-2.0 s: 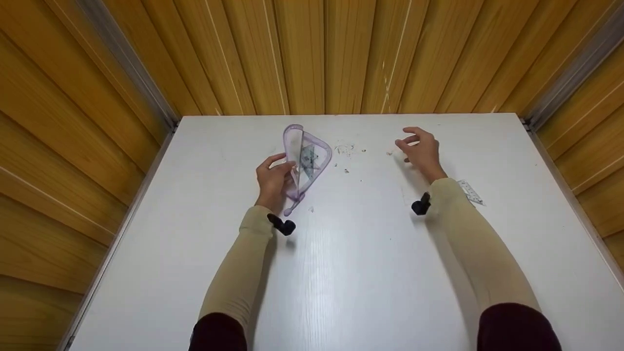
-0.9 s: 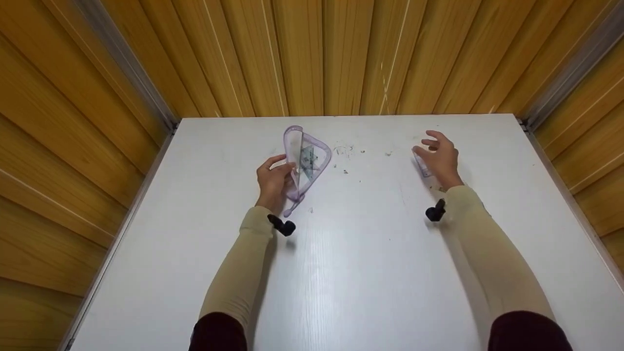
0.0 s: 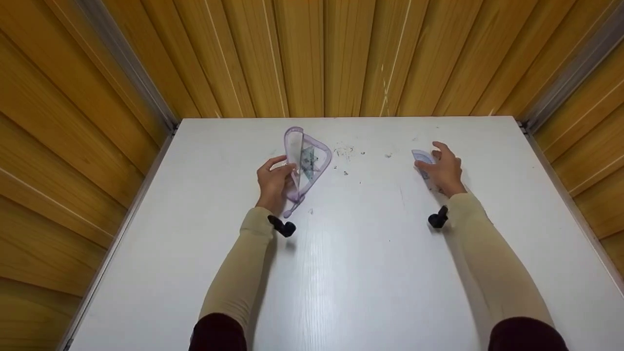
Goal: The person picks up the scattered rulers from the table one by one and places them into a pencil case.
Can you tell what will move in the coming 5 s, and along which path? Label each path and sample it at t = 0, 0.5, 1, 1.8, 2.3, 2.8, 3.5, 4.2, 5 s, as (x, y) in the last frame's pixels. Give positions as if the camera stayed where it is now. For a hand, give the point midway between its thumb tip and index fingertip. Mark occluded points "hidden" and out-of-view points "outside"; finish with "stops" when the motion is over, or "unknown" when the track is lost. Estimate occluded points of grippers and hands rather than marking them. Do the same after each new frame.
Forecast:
translucent blue protractor: (423, 161) (423, 161) (424, 162) (420, 163) (420, 163) (421, 163) (421, 163) (422, 158) (415, 148)

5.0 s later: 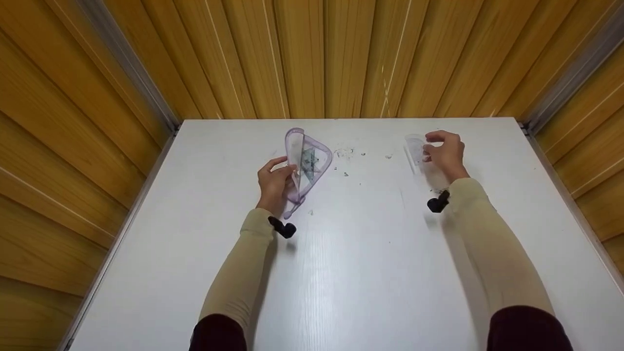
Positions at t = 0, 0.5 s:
translucent blue protractor: (415, 149) (402, 149)
right hand: (430, 145) (417, 143)

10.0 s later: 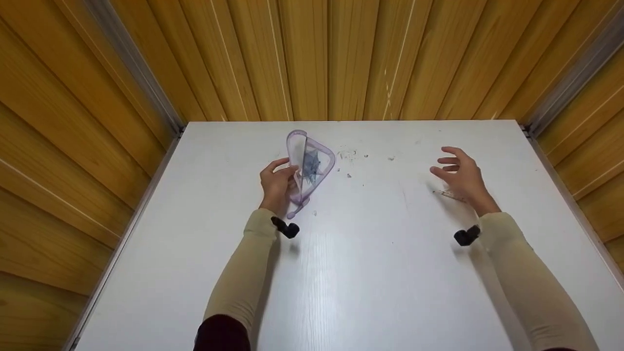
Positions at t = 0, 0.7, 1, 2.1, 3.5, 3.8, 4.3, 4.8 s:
right hand: (441, 161) (466, 170) (468, 173) (469, 189) (470, 187) stops

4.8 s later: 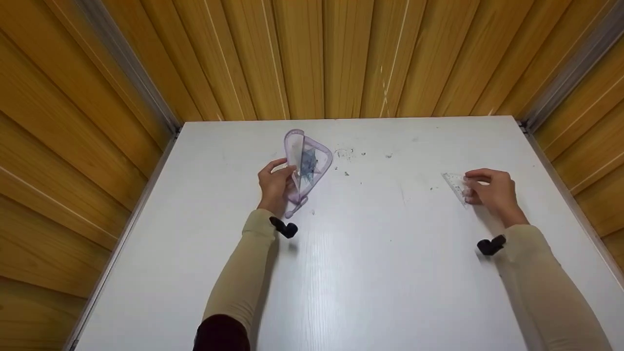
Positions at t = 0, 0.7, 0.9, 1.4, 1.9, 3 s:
clear triangular set square: (457, 184) (454, 178) (452, 175) (443, 167) (434, 157) (397, 146)
right hand: (471, 182) (470, 174) (468, 172) (460, 162) (447, 153) (410, 142)

